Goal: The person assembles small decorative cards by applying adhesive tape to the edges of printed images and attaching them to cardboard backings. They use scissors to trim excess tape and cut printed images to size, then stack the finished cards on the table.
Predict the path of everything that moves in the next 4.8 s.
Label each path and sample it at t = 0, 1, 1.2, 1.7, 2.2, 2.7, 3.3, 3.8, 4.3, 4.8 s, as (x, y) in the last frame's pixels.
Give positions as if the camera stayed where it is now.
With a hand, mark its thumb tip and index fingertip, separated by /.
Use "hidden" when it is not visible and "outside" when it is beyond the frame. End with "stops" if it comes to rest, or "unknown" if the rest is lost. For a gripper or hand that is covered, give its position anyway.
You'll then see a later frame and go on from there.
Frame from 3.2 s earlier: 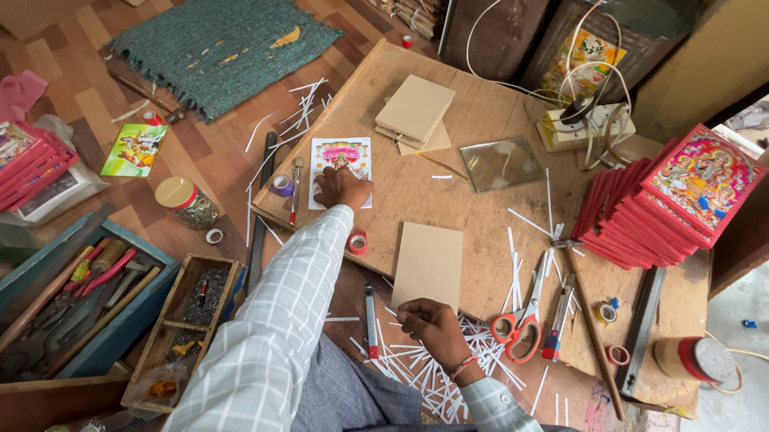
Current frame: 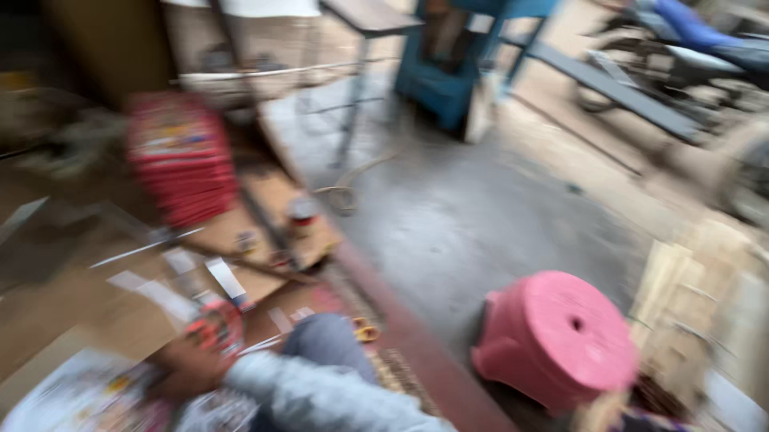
orange-handled scissors: (209, 319) (205, 310) (167, 360) outside outside outside outside (131, 419) (132, 419) (144, 402)
right hand: (127, 410)/(101, 363) (184, 323)/(193, 322) (140, 378)/(142, 381) outside outside outside outside outside outside outside/(115, 420)

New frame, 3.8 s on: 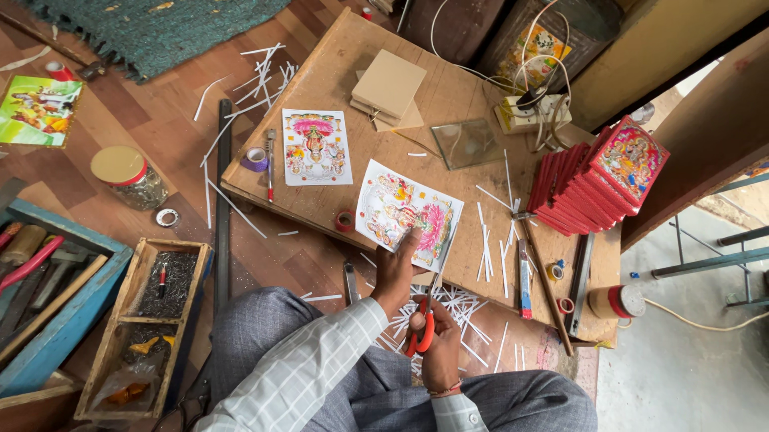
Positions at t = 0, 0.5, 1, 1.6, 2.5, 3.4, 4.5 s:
orange-handled scissors: (428, 302) (429, 303) (441, 302) (440, 304) (444, 302) (444, 309) (465, 301)
printed deity picture with pink lotus: (408, 215) (411, 219) (424, 225) (427, 227) (432, 230) (425, 222) (444, 243)
left hand: (416, 232)/(420, 225) (419, 237)/(419, 228) (430, 245)/(433, 237) (431, 248)/(436, 240) (436, 252)/(442, 246) (431, 243)/(432, 237) (445, 266)/(451, 263)
right hand: (413, 314)/(413, 300) (410, 315)/(416, 299) (426, 309)/(427, 295) (421, 311)/(428, 298) (425, 308)/(430, 297) (437, 318)/(426, 308) (455, 300)/(446, 307)

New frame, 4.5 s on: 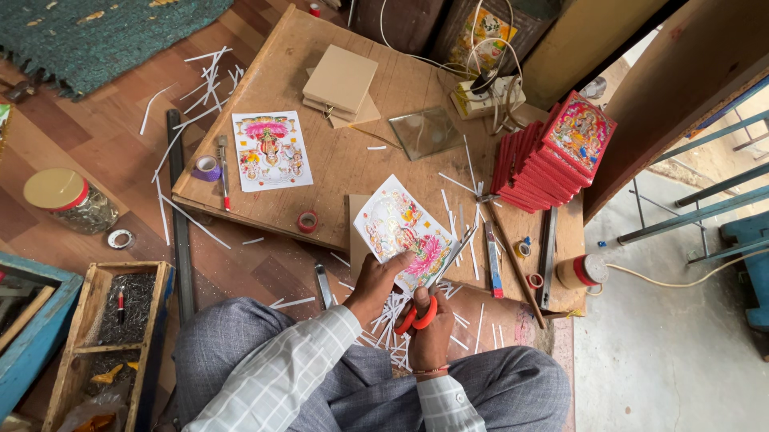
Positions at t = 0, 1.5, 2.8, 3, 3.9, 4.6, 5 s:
orange-handled scissors: (431, 287) (467, 264) (399, 309) (399, 307) (412, 295) (411, 296) (420, 287)
printed deity picture with pink lotus: (406, 233) (414, 209) (384, 196) (386, 197) (404, 207) (405, 209) (410, 213)
left hand: (409, 255)/(415, 251) (408, 248)/(419, 239) (380, 226)/(386, 216) (380, 227)/(385, 216) (395, 238)/(407, 234) (395, 238)/(408, 239) (400, 244)/(411, 246)
right hand: (421, 288)/(414, 295) (435, 264)/(454, 254) (375, 320)/(380, 309) (375, 320)/(380, 310) (388, 303)/(394, 294) (385, 302)/(392, 296) (398, 287)/(400, 279)

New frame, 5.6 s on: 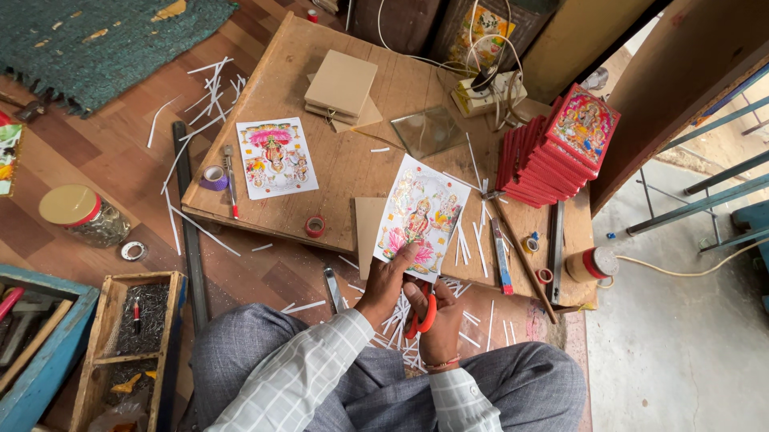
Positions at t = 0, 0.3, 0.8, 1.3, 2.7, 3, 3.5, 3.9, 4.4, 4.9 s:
orange-handled scissors: (431, 290) (443, 284) (443, 286) (454, 284) (433, 279) (406, 313) stops
printed deity picture with pink lotus: (422, 217) (431, 226) (430, 232) (439, 241) (377, 209) (370, 203) (378, 207) stops
left hand: (412, 248)/(420, 241) (419, 256)/(425, 255) (418, 261)/(423, 261) (423, 267)/(431, 263) (391, 230)/(407, 233) (386, 226)/(399, 226) (392, 231)/(402, 231) stops
right hand: (408, 287)/(410, 280) (424, 282)/(422, 281) (421, 281)/(421, 282) (436, 279)/(434, 282) (408, 288)/(417, 277) (387, 329)/(389, 316) (385, 324)/(391, 312) stops

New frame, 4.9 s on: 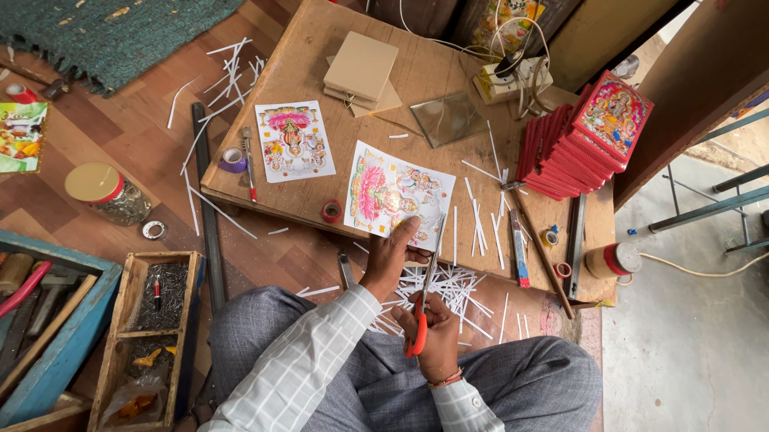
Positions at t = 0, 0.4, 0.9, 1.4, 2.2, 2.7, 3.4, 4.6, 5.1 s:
orange-handled scissors: (424, 300) (438, 295) (440, 296) (455, 293) (514, 260) (477, 258) (424, 304) (425, 302) (437, 294)
printed deity picture with pink lotus: (399, 196) (417, 207) (419, 210) (434, 222) (439, 233) (428, 206) (412, 186) (414, 189) (431, 201)
left hand: (414, 221)/(421, 219) (427, 232)/(433, 236) (430, 237)/(437, 243) (442, 253)/(447, 257) (434, 259)/(437, 263) (429, 237)/(435, 235) (409, 216)/(416, 209) (412, 221)/(419, 213) (427, 232)/(433, 235)
right hand: (395, 310)/(406, 302) (412, 299)/(417, 295) (412, 298)/(421, 293) (432, 291)/(433, 279) (487, 265)/(497, 252) (450, 256)/(466, 249) (403, 313)/(407, 301) (397, 312)/(408, 304) (416, 299)/(419, 292)

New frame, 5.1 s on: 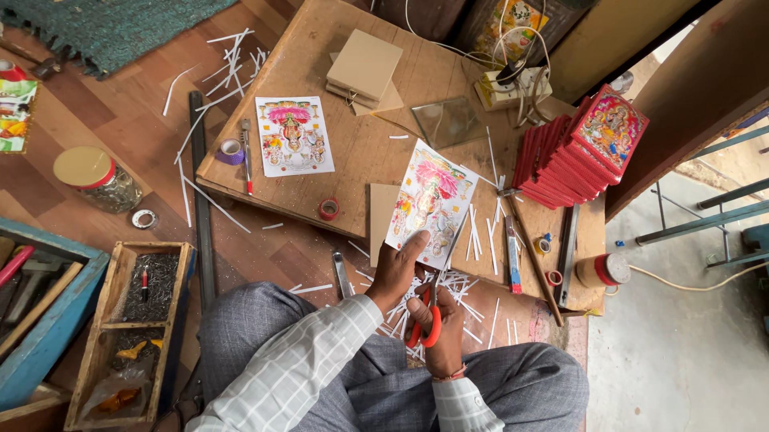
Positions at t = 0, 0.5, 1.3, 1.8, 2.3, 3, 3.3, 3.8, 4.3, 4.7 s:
orange-handled scissors: (433, 298) (437, 295) (456, 284) (457, 285) (479, 280) (495, 263) (498, 253) (517, 240) stops
printed deity picture with pink lotus: (430, 204) (435, 207) (448, 214) (450, 217) (461, 229) (411, 197) (407, 193) (441, 217) (452, 201) (408, 219)
printed deity picture with pink lotus: hidden hidden hidden hidden hidden hidden hidden hidden (336, 117) (316, 118)
left hand: (425, 235)/(430, 238) (427, 239)/(432, 247) (437, 247)/(443, 243) (437, 249)/(444, 240) (444, 259)/(450, 250) (411, 227)/(411, 225) (411, 230)/(411, 227) (416, 233)/(416, 225) (315, 118)/(308, 126) (391, 249)/(379, 212)
right hand: (411, 301)/(414, 294) (410, 298)/(415, 290) (432, 282)/(430, 275) (429, 280)/(431, 275) (451, 271)/(447, 274) (473, 268)/(498, 261) (478, 265)/(504, 245) (483, 232)/(488, 224) (478, 240)/(473, 237) (408, 269)/(399, 268)

